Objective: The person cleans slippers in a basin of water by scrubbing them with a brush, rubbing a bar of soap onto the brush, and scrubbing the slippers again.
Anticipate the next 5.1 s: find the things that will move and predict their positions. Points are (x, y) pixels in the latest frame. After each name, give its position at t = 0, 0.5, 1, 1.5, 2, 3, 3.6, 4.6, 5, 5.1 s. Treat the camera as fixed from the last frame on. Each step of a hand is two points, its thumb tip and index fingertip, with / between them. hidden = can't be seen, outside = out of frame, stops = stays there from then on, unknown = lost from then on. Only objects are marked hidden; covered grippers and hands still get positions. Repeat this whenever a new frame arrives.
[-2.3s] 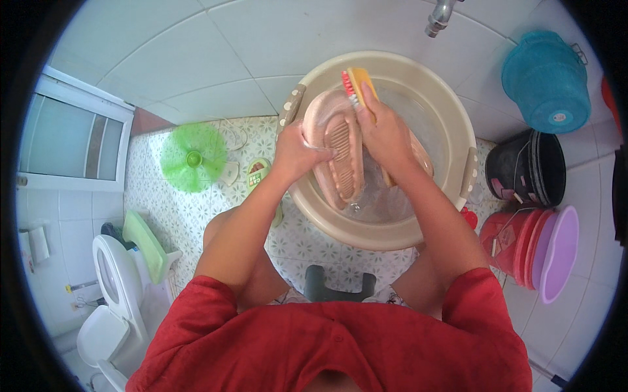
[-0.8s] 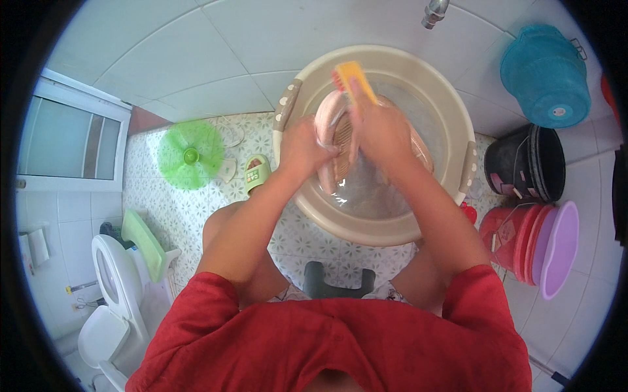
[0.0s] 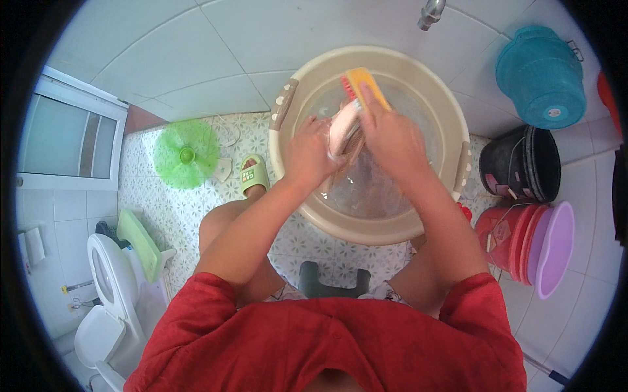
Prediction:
yellow scrub brush with red bristles: (373, 111) (355, 121) (346, 126) (334, 140) (326, 144) (332, 138) (350, 120) (331, 113) (334, 120) (328, 127)
pink rubber slipper: (342, 140) (340, 136) (335, 134) (334, 130) (329, 129) (327, 135) (328, 140) (312, 139) (308, 125) (314, 124)
left hand: (338, 156)/(331, 120) (336, 156)/(331, 125) (331, 155)/(325, 125) (328, 152)/(315, 121) (325, 148)/(313, 117) (323, 156)/(316, 131) (327, 159)/(319, 129) (310, 131)/(300, 108) stops
right hand: (359, 118)/(361, 85) (345, 133)/(342, 98) (336, 143)/(337, 106) (329, 149)/(327, 112) (323, 151)/(320, 114) (328, 144)/(329, 108) (340, 126)/(345, 94) (322, 133)/(324, 97) (330, 124)/(339, 89) (319, 137)/(325, 97)

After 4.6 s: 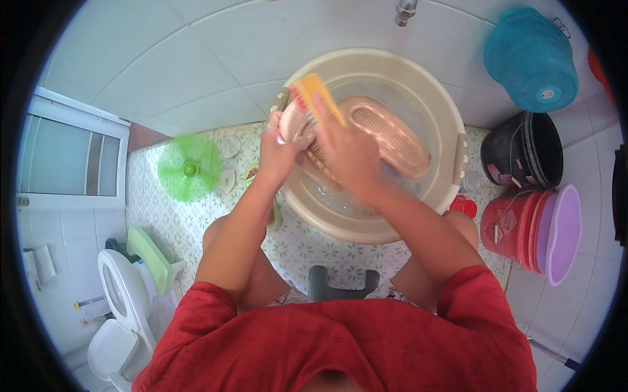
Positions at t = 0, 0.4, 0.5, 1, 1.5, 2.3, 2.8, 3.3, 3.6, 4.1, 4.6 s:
yellow scrub brush with red bristles: (328, 116) (331, 122) (326, 130) (334, 133) (357, 135) (329, 132) (327, 126) (320, 139) (338, 111) (356, 113) (347, 125)
pink rubber slipper: (312, 142) (307, 129) (313, 128) (313, 124) (321, 123) (314, 128) (323, 117) (323, 112) (320, 116) (324, 117) (324, 152)
left hand: (310, 134)/(298, 113) (313, 133)/(298, 117) (313, 132)/(298, 113) (312, 134)/(303, 119) (315, 138)/(305, 122) (311, 140)/(302, 125) (320, 132)/(309, 117) (320, 127)/(308, 115) (323, 125)/(312, 112) (325, 129)/(311, 115) (309, 132)/(294, 106)
right hand: (320, 135)/(320, 101) (327, 127)/(334, 92) (317, 139)/(320, 100) (331, 130)/(337, 98) (345, 124)/(351, 97) (323, 129)/(327, 101) (322, 137)/(324, 100) (317, 151)/(314, 112) (332, 119)/(334, 83) (340, 111)/(345, 82) (341, 116)/(344, 92)

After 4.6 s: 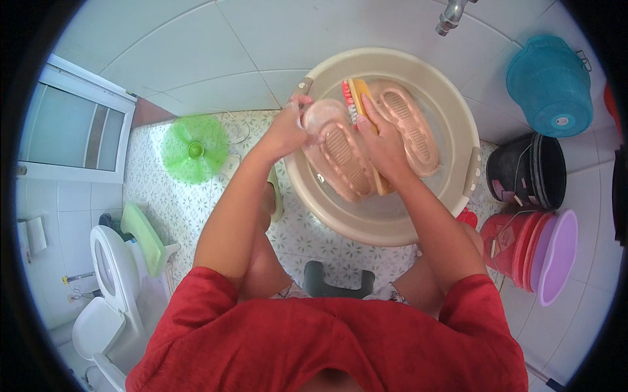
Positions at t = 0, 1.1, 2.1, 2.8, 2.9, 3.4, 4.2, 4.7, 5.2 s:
yellow scrub brush with red bristles: (366, 124) (332, 144) (355, 123) (333, 144) (361, 135) (404, 147) (351, 159) (373, 146) (378, 151)
pink rubber slipper: (339, 149) (358, 139) (362, 138) (353, 136) (357, 137) (365, 163) (355, 161) (362, 164) (360, 164)
left hand: (326, 127)/(312, 99) (317, 119)/(317, 112) (323, 123)/(321, 115) (316, 125)/(315, 116) (321, 127)/(317, 118) (340, 154)/(333, 137) (342, 167)/(333, 151) stops
right hand: (361, 115)/(366, 91) (329, 146)/(332, 118) (346, 126)/(356, 98) (331, 148)/(337, 118) (346, 138)/(354, 110) (400, 130)/(404, 110) (349, 160)/(354, 132) (364, 143)/(373, 118) (368, 146)/(376, 121)

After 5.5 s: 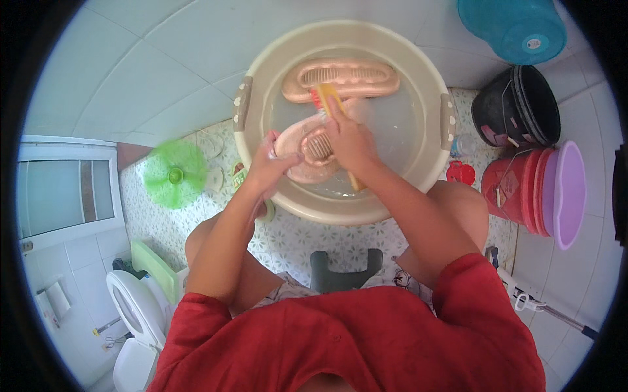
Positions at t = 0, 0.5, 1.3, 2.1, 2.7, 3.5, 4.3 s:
yellow scrub brush with red bristles: (337, 125) (343, 124) (349, 121) (315, 137) (316, 143) (337, 106) (364, 98)
pink rubber slipper: (319, 145) (319, 145) (322, 142) (301, 131) (302, 137) (308, 142) (313, 115)
left hand: (301, 154)/(291, 136) (298, 156)/(288, 138) (299, 155)/(289, 136) (283, 151)/(271, 131) (287, 142)/(275, 129) (278, 129)/(277, 113) (306, 148)/(287, 116)
right hand: (321, 126)/(325, 98) (323, 128)/(328, 98) (334, 119)/(342, 91) (310, 143)/(314, 110) (312, 143)/(317, 113) (320, 116)/(336, 71) (349, 79)/(381, 65)

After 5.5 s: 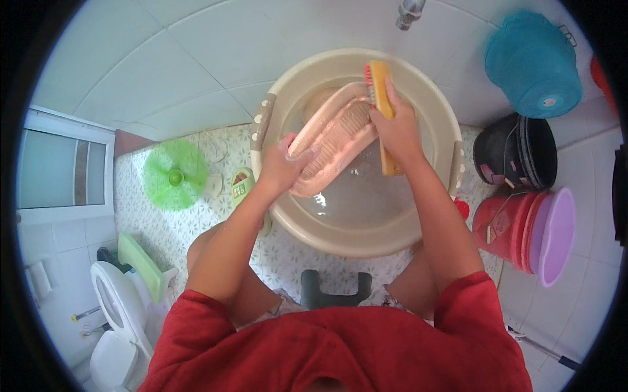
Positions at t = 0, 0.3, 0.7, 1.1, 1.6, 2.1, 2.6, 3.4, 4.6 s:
yellow scrub brush with red bristles: (383, 113) (382, 120) (377, 115) (384, 119) (374, 137) (370, 143) (398, 157) (387, 169) (423, 147)
pink rubber slipper: (334, 138) (337, 142) (339, 145) (339, 147) (341, 161) (326, 147) (324, 148) (334, 147) (343, 152)
left hand: (319, 146)/(309, 139) (322, 149)/(306, 138) (325, 149)/(313, 141) (324, 152)/(313, 141) (312, 177)/(320, 152) (326, 169)/(326, 146) (328, 165)/(339, 141) (363, 150)/(354, 141) (331, 151)/(322, 131)
right hand: (375, 104)/(388, 74) (370, 115)/(377, 90) (360, 112)/(365, 88) (368, 115)/(374, 89) (378, 156)/(388, 131) (369, 157)/(372, 148) (390, 153)/(390, 154) (385, 146)/(385, 148) (405, 132)/(408, 135)

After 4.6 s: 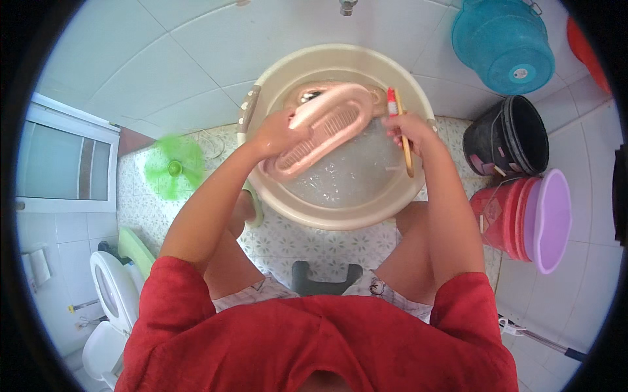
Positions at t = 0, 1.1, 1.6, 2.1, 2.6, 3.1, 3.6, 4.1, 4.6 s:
yellow scrub brush with red bristles: (401, 129) (313, 137) (319, 126) (359, 103) (343, 121) outside outside outside (349, 85)
pink rubber slipper: (319, 130) (307, 140) (311, 140) (318, 143) (315, 151) (313, 146) stops
white bar of soap: hidden hidden hidden hidden hidden hidden outside hidden (236, 32)
left hand: (310, 132)/(304, 117) (297, 137)/(299, 136) (302, 138)/(304, 137) (310, 144)/(304, 142) (303, 144)/(297, 127) (303, 5)/outside unknown
right hand: (382, 116)/(386, 120) (313, 133)/(311, 108) (312, 132)/(313, 108) (345, 100)/(358, 75) (334, 119)/(345, 80) (323, 3)/outside outside unknown

